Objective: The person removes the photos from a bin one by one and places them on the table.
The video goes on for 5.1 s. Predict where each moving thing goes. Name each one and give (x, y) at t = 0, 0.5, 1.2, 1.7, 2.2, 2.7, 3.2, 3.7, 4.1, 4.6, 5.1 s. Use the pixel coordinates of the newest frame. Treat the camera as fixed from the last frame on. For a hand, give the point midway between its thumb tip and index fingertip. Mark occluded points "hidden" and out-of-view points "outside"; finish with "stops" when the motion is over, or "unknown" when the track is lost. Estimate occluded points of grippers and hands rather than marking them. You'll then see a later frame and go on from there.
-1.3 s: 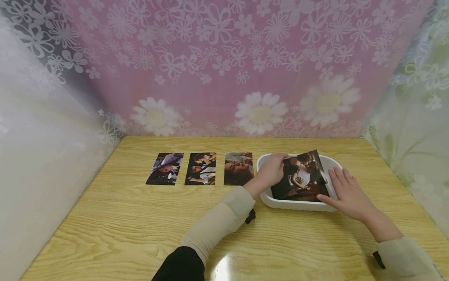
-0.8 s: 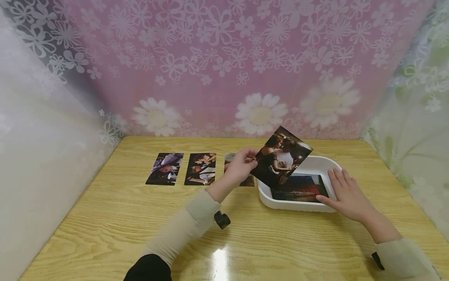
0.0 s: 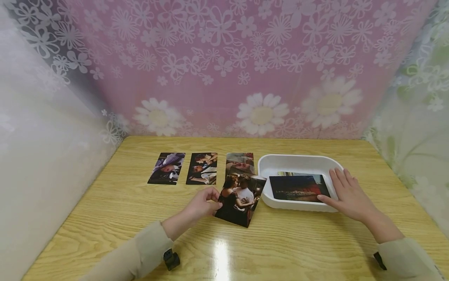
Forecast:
photo of a dancing couple: (240, 200) (237, 206) (238, 216) (239, 217) (239, 222) stops
left hand: (226, 202) (225, 215) (226, 219) (226, 223) (242, 200) (273, 176) (294, 170) (302, 180) (298, 188) stops

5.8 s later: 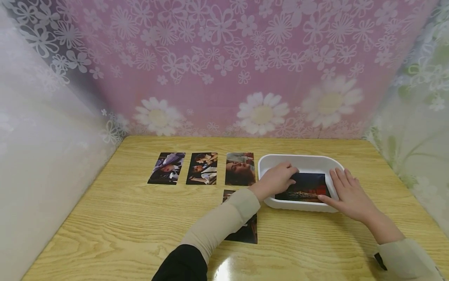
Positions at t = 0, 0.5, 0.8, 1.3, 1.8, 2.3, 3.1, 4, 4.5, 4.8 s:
dark red and blue landscape photo: (302, 187) (301, 172) (298, 159) (259, 163) (212, 190) (196, 206) (195, 214) stops
left hand: (301, 178) (294, 160) (281, 153) (243, 166) (202, 193) (184, 210) (184, 218) (201, 196) (247, 178) (274, 173)

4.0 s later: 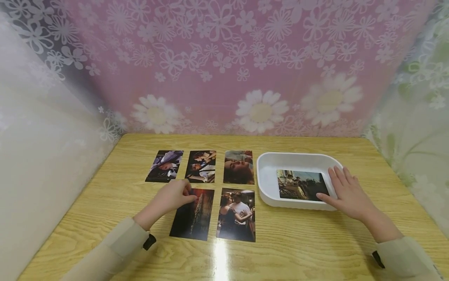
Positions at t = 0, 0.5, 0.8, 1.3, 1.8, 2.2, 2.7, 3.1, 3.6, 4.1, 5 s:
left hand: (200, 195) (246, 176) (273, 171) (298, 170) (304, 177) (301, 184) (296, 186) (296, 188) unknown

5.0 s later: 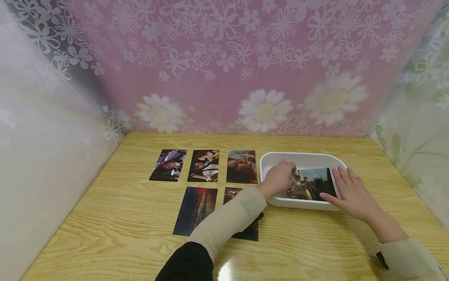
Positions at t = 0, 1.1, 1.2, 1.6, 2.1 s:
photo of people outdoors under blue sky: (311, 184) (238, 160) (221, 166) (170, 190) (156, 205)
left hand: (300, 175) (221, 162) (207, 169) (158, 193) (141, 212)

